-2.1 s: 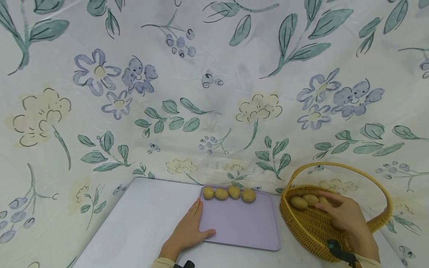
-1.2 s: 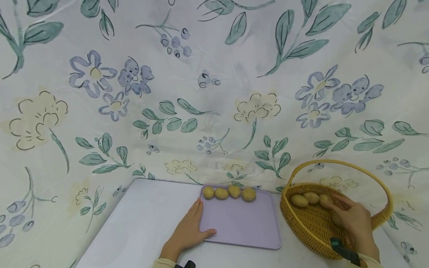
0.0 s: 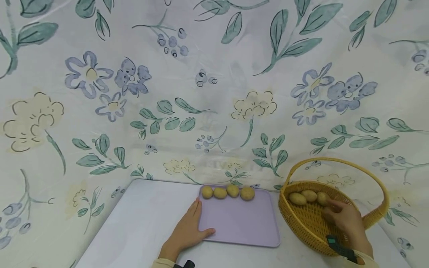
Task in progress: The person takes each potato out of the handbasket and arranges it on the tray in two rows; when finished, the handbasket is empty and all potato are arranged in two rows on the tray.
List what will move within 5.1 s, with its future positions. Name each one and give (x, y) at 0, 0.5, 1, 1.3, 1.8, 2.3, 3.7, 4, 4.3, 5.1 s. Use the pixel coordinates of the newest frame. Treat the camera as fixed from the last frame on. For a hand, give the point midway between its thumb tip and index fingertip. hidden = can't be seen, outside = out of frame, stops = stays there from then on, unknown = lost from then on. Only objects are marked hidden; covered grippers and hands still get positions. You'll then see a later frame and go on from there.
small yellow potato: (330, 214) (330, 212) (330, 213) (330, 213) (328, 212) (324, 209) (313, 197) (308, 195) (305, 193) (286, 191)
right hand: (322, 204) (322, 206) (321, 207) (321, 208) (319, 207) (317, 202) (306, 193) (303, 192) (300, 190) (280, 190)

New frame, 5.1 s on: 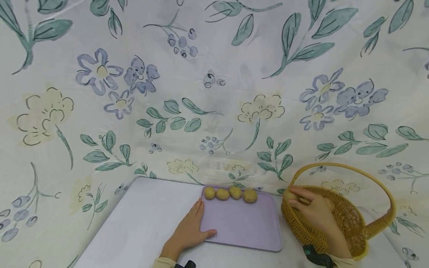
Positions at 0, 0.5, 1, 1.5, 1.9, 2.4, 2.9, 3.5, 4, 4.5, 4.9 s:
small yellow potato: (290, 196) (274, 194) (250, 197) (226, 200) (217, 202) (214, 202) (210, 204) stops
right hand: (284, 194) (267, 193) (242, 197) (218, 202) (209, 203) (205, 203) (202, 204) (201, 205) stops

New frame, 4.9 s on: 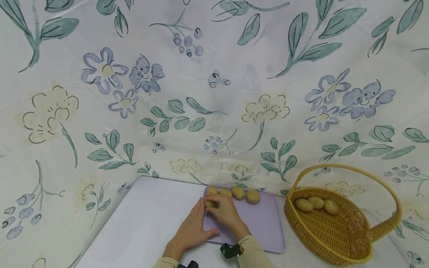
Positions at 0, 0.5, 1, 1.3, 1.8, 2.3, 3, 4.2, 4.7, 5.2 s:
right hand: (201, 204) (203, 200) (208, 196) (214, 192) (231, 189) (253, 192) (284, 200) (309, 199) (306, 202) (304, 203)

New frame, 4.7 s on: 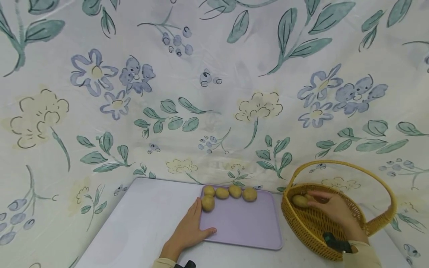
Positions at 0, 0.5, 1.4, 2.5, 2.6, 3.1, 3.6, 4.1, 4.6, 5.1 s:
right hand: (302, 198) (301, 200) (299, 202) (297, 204) (297, 204) (297, 205) (297, 205) (297, 202) stops

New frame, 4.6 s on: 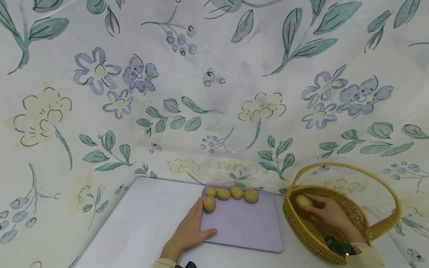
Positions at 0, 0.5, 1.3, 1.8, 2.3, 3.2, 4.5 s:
oval yellow potato: (304, 202) (305, 201) (302, 198) (288, 195) (275, 193) (255, 196) (240, 197)
right hand: (300, 202) (301, 201) (298, 197) (284, 194) (272, 192) (252, 194) (236, 196)

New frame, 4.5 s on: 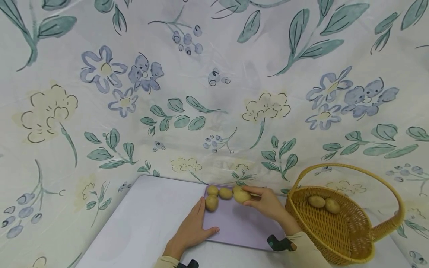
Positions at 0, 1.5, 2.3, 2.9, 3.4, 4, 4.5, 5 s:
oval yellow potato: (243, 197) (228, 202) stops
right hand: (238, 196) (223, 202) (221, 203) (221, 203) (221, 203) (222, 203) (228, 197) (243, 194)

